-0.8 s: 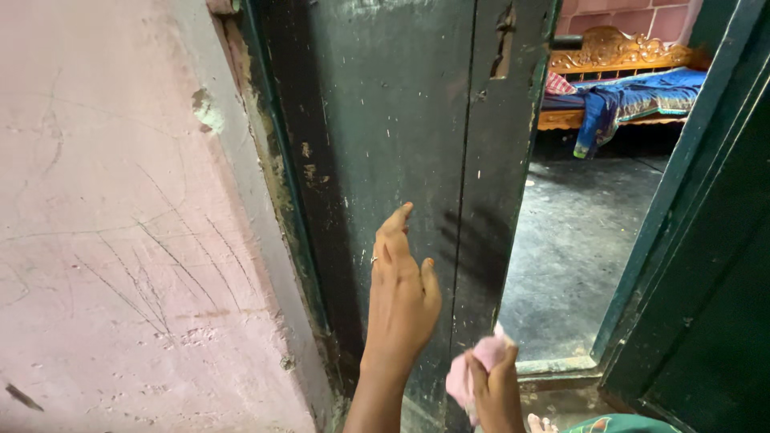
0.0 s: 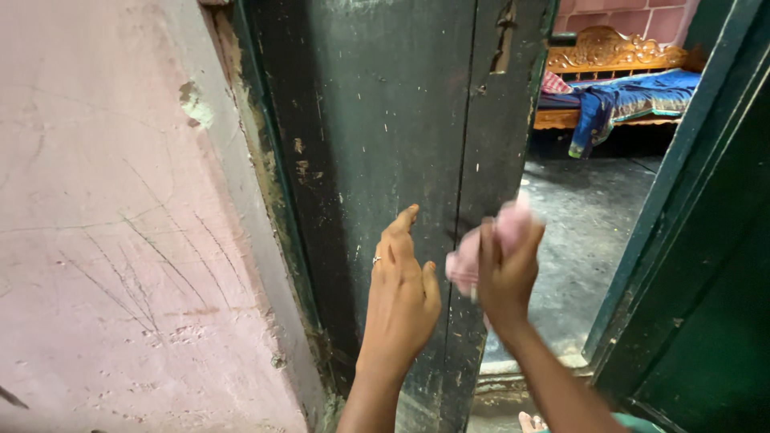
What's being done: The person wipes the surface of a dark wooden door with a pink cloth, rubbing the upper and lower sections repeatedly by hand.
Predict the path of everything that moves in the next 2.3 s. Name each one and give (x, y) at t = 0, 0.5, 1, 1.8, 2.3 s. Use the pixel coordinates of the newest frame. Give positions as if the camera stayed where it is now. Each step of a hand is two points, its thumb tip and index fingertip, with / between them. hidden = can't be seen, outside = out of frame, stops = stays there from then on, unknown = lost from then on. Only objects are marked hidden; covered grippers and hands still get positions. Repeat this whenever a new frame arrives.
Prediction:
pink cloth: (491, 247) (499, 211) (461, 216) (458, 33) outside
left hand: (426, 268)/(409, 214) (411, 262)/(388, 205) (398, 253)/(368, 196) (391, 255)/(366, 206) (374, 283)/(347, 238)
right hand: (486, 228)/(506, 221) (474, 240)/(491, 215) (441, 244)/(415, 221) (427, 65)/(397, 37) outside

